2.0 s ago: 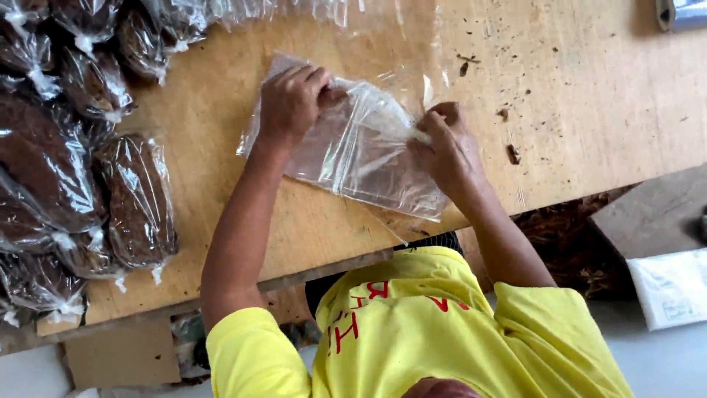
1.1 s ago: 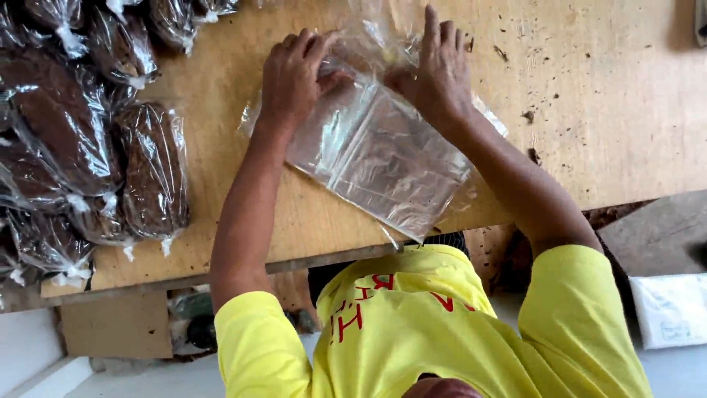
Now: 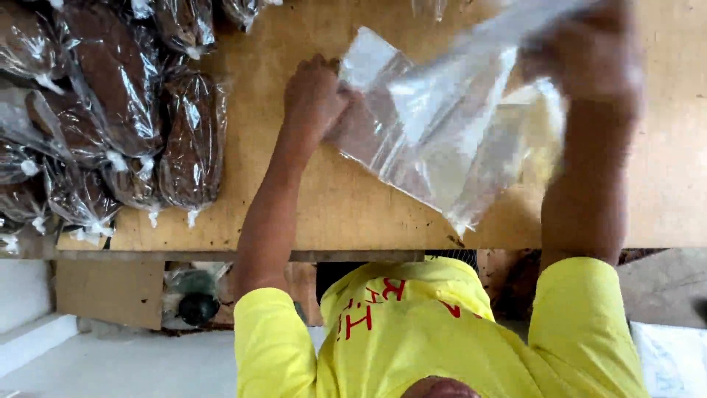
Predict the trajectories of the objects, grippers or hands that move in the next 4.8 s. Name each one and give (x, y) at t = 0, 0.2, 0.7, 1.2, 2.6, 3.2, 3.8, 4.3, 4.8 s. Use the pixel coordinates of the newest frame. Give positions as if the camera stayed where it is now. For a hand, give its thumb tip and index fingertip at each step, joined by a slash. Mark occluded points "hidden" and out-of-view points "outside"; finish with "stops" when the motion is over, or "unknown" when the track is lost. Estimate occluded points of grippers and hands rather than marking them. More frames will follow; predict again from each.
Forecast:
stack of clear plastic bags: (425, 133) (409, 121) (376, 100) (383, 111) (376, 105) stops
single clear plastic bag: hidden hidden hidden hidden hidden (390, 129) (207, 303) (343, 333) (393, 189)
left hand: (358, 96)/(338, 80) (336, 83)/(329, 68) (266, 32)/outside (416, 103)/(408, 45) (443, 166)/(432, 161) (416, 144)/(423, 142) outside/(170, 396) (336, 267)/(345, 257) (402, 142)/(405, 137)
right hand: (561, 40)/(564, 57) (419, 53)/(422, 54) (456, 75)/(460, 27) (433, 180)/(439, 140) (459, 154)/(477, 153) (449, 169)/(457, 154) (483, 144)/(502, 115) (482, 144)/(492, 118) (471, 144)/(494, 112)

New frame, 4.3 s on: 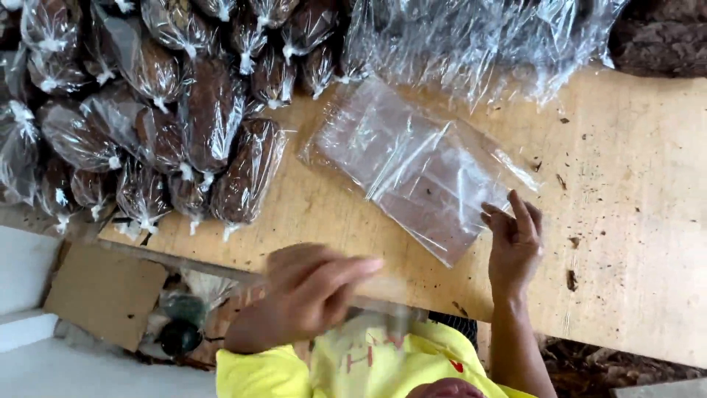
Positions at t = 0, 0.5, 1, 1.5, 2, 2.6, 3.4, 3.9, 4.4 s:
single clear plastic bag: (359, 332) (412, 239) (421, 260) (428, 259) (413, 264) (417, 266) (419, 310) (498, 319) (599, 327)
left hand: (363, 276)/(375, 265) (427, 200)/(430, 197) (450, 222)/(449, 221) (448, 223)/(451, 217) (452, 246)/(449, 235) (442, 258)/(442, 238) (461, 257)/(456, 265) (477, 286)/(485, 306) (489, 342)/(485, 343)
right hand: (496, 215)/(508, 195) (487, 214)/(509, 191) (464, 248)/(492, 204) (454, 232)/(453, 237) (450, 236)/(449, 241) (476, 240)/(461, 249) (448, 289)/(439, 289) (490, 310)/(501, 297) (632, 290)/outside

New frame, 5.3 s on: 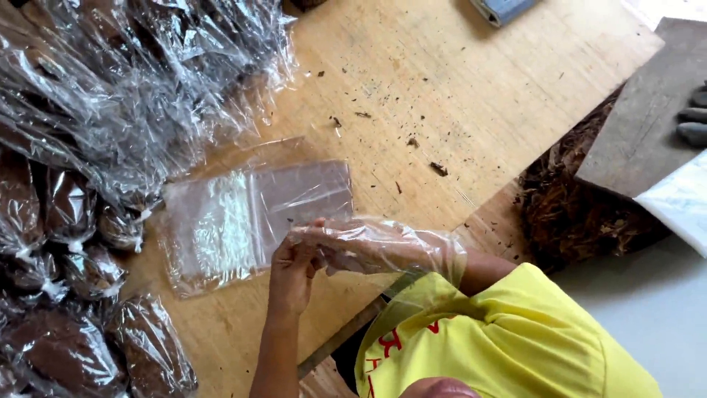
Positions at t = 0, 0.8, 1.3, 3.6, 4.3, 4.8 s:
single clear plastic bag: (381, 245) (314, 210) (288, 222) (369, 300) (395, 209) (393, 212)
left hand: (309, 236)/(311, 217) (225, 252)/(232, 236) (192, 262)/(199, 249) (385, 376)/(367, 361) (383, 288)/(380, 276) (375, 280)/(368, 259)
right hand: (316, 253)/(295, 216) (386, 218)/(372, 153) (359, 207)/(379, 147) (376, 227)/(322, 216) (419, 127)/(435, 81) (392, 142)/(429, 94)

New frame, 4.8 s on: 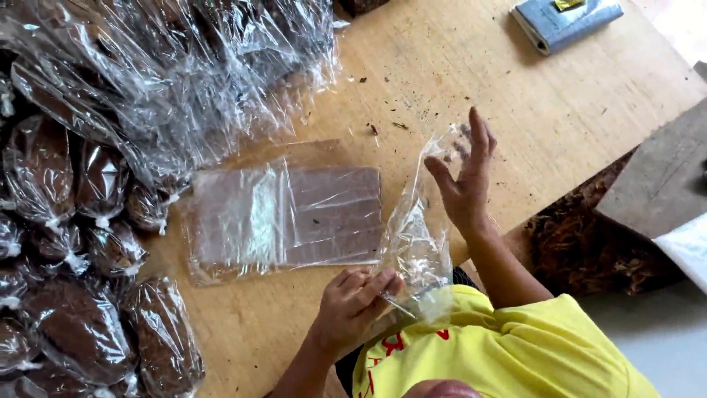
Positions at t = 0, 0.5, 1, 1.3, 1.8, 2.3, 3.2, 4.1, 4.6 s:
single clear plastic bag: (420, 227) (365, 209) (357, 211) (348, 215) (349, 219) (381, 226) (394, 261) (353, 219) (347, 212)
left hand: (392, 293)/(389, 272) (330, 256)/(306, 223) (338, 261)/(313, 221) (324, 263)/(306, 223) (305, 278)/(278, 219) (325, 287)/(304, 236) (352, 339)/(321, 289) (302, 291)/(268, 234) (297, 279)/(259, 225)
right hand: (426, 157)/(472, 113) (363, 293)/(360, 217) (338, 231)/(316, 205) (355, 209)/(334, 199) (419, 152)/(410, 144) (497, 156)/(440, 153) (490, 154)/(479, 154) (464, 117)/(449, 129) (453, 125)/(439, 115)

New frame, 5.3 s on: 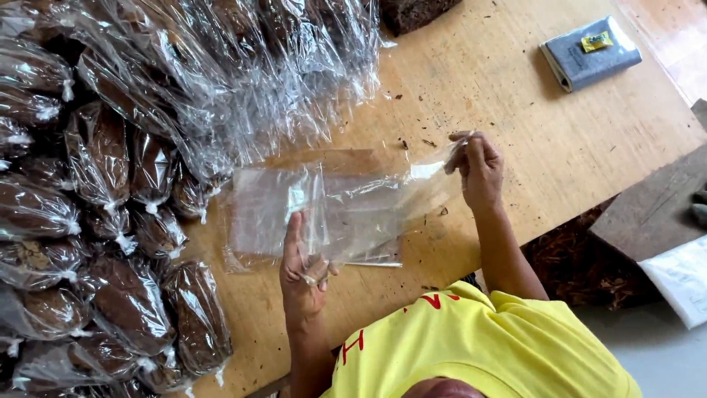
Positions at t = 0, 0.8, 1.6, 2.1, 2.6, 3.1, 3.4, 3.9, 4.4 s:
single clear plastic bag: (376, 210) (365, 197) (347, 197) (347, 191) (349, 195) (349, 187) (351, 189) (364, 187) (361, 187)
left hand: (325, 262)/(295, 216) (306, 257)/(280, 213) (363, 266)/(362, 275) (367, 255)/(371, 242) (368, 248)/(372, 232) (360, 244)/(360, 222) (371, 244)/(375, 222) stops
right hand: (473, 138)/(456, 139) (447, 145)/(445, 145) (426, 317)/(458, 281) (411, 224)/(400, 230) (409, 199)/(396, 191) (395, 215)/(386, 199) (390, 222)/(381, 207) (400, 199)/(398, 189) (405, 195)/(397, 192)

